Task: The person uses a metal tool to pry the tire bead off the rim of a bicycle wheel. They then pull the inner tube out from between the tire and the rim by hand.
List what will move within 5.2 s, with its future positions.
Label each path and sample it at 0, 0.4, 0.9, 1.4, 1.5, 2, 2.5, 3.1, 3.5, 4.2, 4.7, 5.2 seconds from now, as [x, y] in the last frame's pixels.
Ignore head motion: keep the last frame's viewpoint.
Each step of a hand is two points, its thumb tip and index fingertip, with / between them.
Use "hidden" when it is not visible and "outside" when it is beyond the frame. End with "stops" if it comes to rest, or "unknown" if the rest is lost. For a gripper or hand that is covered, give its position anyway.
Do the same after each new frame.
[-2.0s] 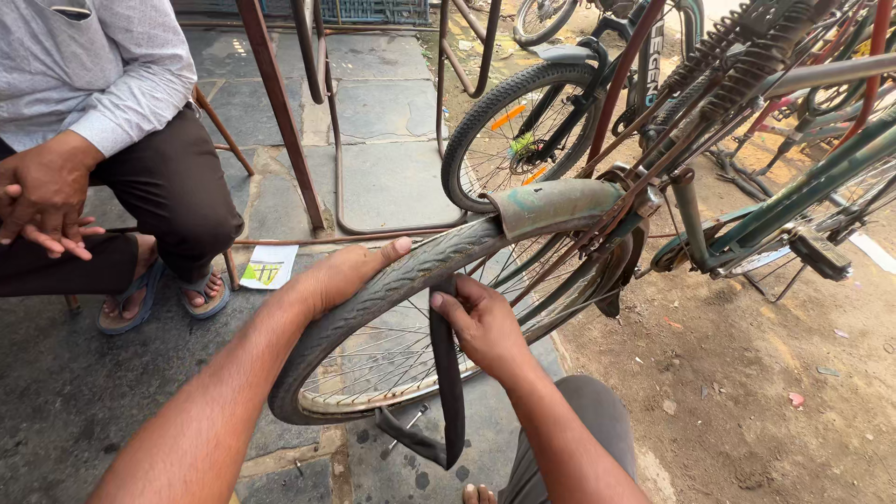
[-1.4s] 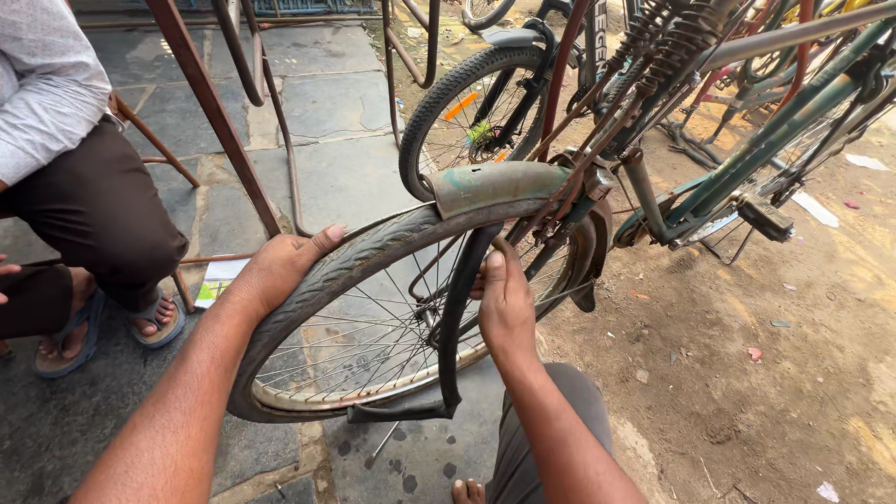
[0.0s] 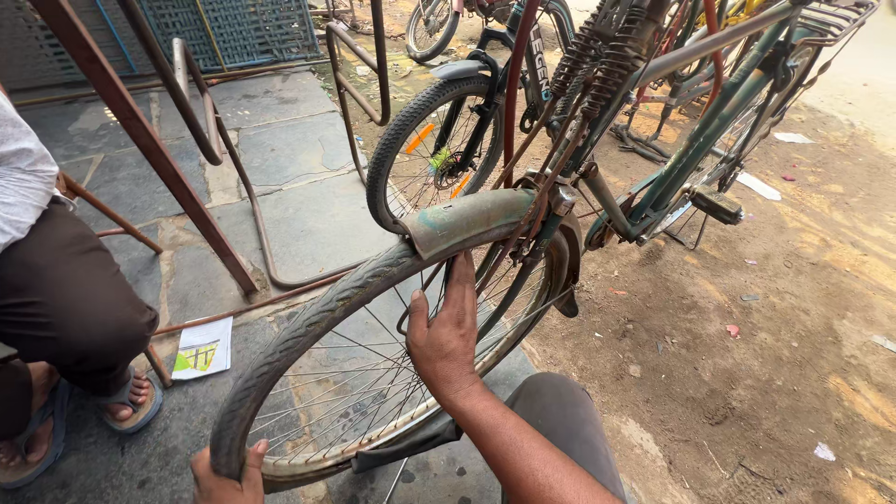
bicycle front wheel with worn tire: [406, 343] [408, 345] [403, 343] [402, 354] [400, 348] [414, 358] [389, 351] [393, 351] [401, 348] [412, 345] [414, 339] [423, 344]
black rubber inner tube: [448, 413] [464, 435] [439, 393] [439, 406] [435, 401] [488, 347] [486, 361] [484, 378] [464, 373] [459, 382] [454, 377] [444, 376]
left hand: [263, 445]/[223, 440] [282, 444]/[246, 436] [353, 348]/[300, 315] [257, 484]/[212, 487] [252, 471]/[218, 481] [431, 301]/[390, 265] [249, 413]/[179, 382] [218, 427]/[182, 421] [238, 425]/[177, 405] [243, 436]/[224, 447] [252, 423]/[228, 432] [244, 480]/[220, 438]
right hand: [417, 294]/[463, 250] [454, 273]/[492, 236] [474, 379]/[478, 373] [421, 396]/[425, 398] [421, 394]/[425, 396] [432, 396]/[437, 393] [463, 390]/[477, 365] [494, 400]/[490, 405] [515, 387]/[526, 378] [378, 466]/[372, 436] [366, 470]/[376, 458] [372, 462]/[382, 456]

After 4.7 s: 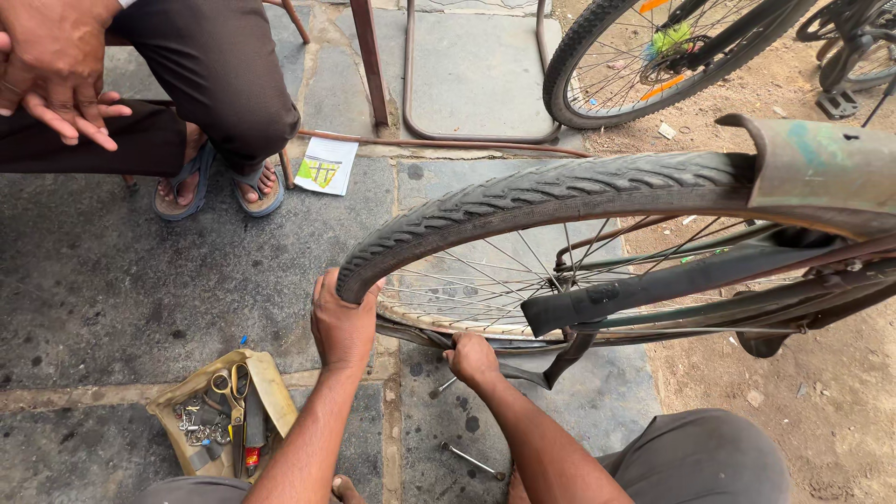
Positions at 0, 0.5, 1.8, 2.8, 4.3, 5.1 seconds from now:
black rubber inner tube: [567, 314] [566, 312] [564, 299] [562, 297] [550, 301] [548, 308]
left hand: [380, 281]/[355, 279] [352, 324]/[340, 275] [379, 358]/[364, 338] [369, 297]/[344, 290] [389, 321]/[376, 326] [386, 337]/[378, 315]
right hand: [445, 355]/[456, 348] [461, 357]/[470, 355] [478, 347]/[486, 358] [538, 409]/[548, 423] [535, 352]/[544, 354] [527, 356]/[536, 358]

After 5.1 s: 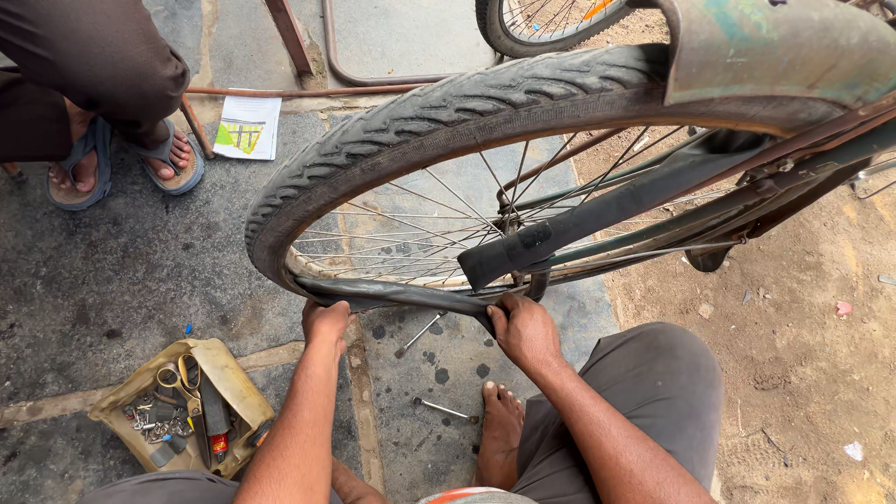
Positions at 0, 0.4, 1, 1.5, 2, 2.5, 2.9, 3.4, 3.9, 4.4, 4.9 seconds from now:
bicycle front wheel with worn tire: [511, 203] [516, 194] [508, 207] [507, 203] [506, 205] [507, 204] [530, 211] [532, 222] [533, 227] [538, 231] [533, 222]
black rubber inner tube: [511, 258] [513, 250] [508, 261] [504, 257] [503, 261] [505, 258] [517, 279] [523, 289] [525, 293] [531, 298] [527, 288]
left hand: [345, 307]/[334, 285] [348, 301]/[332, 291] [346, 293]/[341, 293] [344, 290]/[335, 287] [347, 300]/[338, 295] [347, 310]/[346, 302] [364, 309]/[359, 300] [358, 316]/[352, 315] stops
right hand: [491, 310]/[501, 310] [487, 321]/[497, 324] [488, 311]/[497, 315] [486, 311]/[494, 314] [484, 313]/[494, 315] [471, 318]/[482, 318] [414, 347]/[402, 343] [369, 318]/[382, 301] [371, 313]/[380, 310] [364, 312]/[379, 308] [384, 311]/[385, 301]

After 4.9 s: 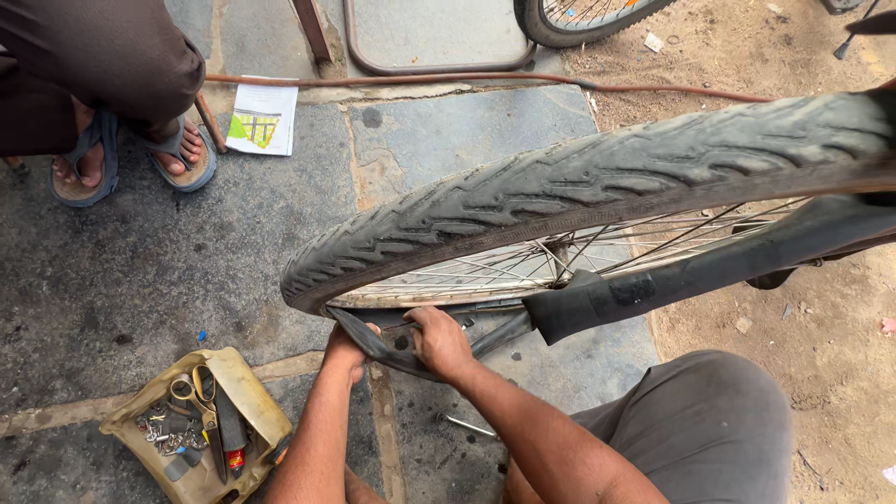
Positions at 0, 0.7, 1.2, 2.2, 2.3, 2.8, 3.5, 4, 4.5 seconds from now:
bicycle front wheel with worn tire: [563, 231] [581, 251] [576, 237] [651, 382] [647, 375] [657, 334] [866, 503] [746, 418] [624, 332]
black rubber inner tube: [563, 311] [573, 321] [604, 306] [473, 474] [470, 475] outside outside outside [527, 444]
left hand: [377, 329]/[371, 330] [346, 303]/[325, 298] [350, 300]/[313, 294] [410, 286]/[386, 293] [410, 282]/[384, 288] [403, 289]/[390, 290] [721, 269]/[573, 164] [372, 346]/[318, 279] [467, 386]/[415, 334]
right hand: [407, 331]/[408, 320] [428, 367]/[452, 371] [798, 437]/[787, 450] outside/[508, 501] outside [637, 350]/[637, 326] [745, 245]/[693, 251] [770, 249]/[714, 253] [684, 278]/[674, 267]

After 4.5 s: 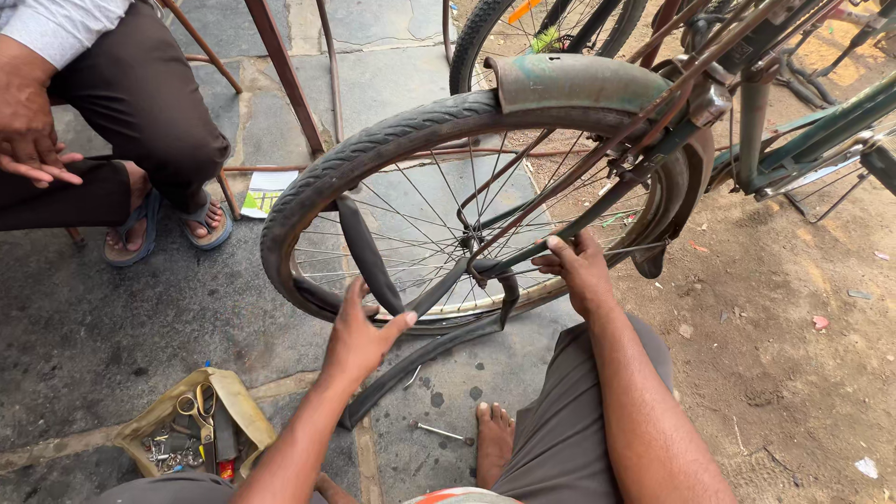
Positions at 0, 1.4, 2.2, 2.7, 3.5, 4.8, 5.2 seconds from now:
bicycle front wheel with worn tire: [470, 231] [501, 207] [501, 207] [490, 220] [476, 242] [487, 269] [479, 288]
black rubber inner tube: [420, 308] [547, 209] [559, 200] [543, 284] [504, 231] [358, 458] [358, 458]
left hand: [403, 314]/[367, 283] [457, 170]/[447, 175] [357, 183]/[360, 187] [295, 181]/[312, 191] [305, 213]/[330, 235] [347, 279]/[361, 303] [374, 322]/[384, 346]
right hand: [560, 239]/[557, 236] [596, 227]/[594, 224] [598, 238]/[609, 217] [616, 238]/[636, 226] [532, 224]/[508, 231] [362, 391]/[358, 331] [418, 434]/[388, 366]

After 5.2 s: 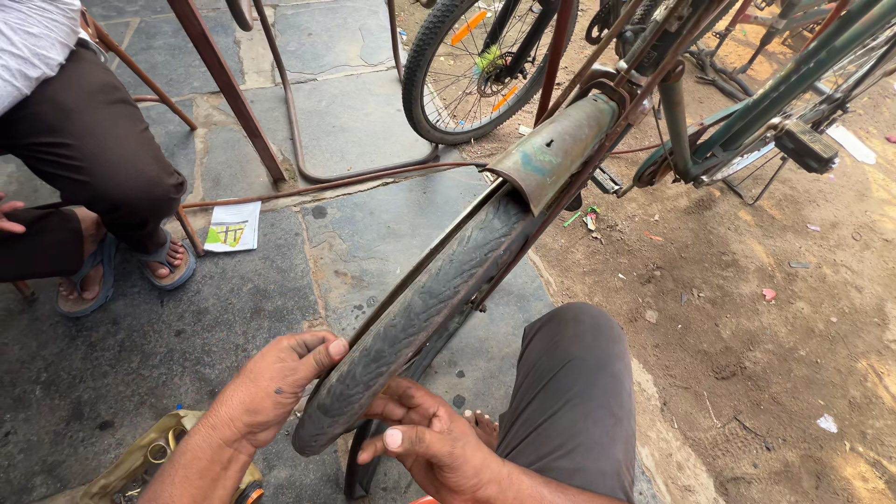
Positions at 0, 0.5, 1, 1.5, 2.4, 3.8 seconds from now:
bicycle front wheel with worn tire: [437, 294] [431, 294] [438, 308] [469, 320] [476, 318] [485, 265]
left hand: [341, 338]/[354, 361] [335, 350]/[352, 375] [344, 354]/[344, 381] [377, 409]/[393, 401] [434, 411]/[443, 425] [360, 263]/[357, 289]
right hand: [389, 433]/[357, 377] [398, 432]/[364, 391] [408, 431]/[378, 389] [478, 446]/[435, 411] [519, 413]/[476, 391] [419, 342]/[387, 319]

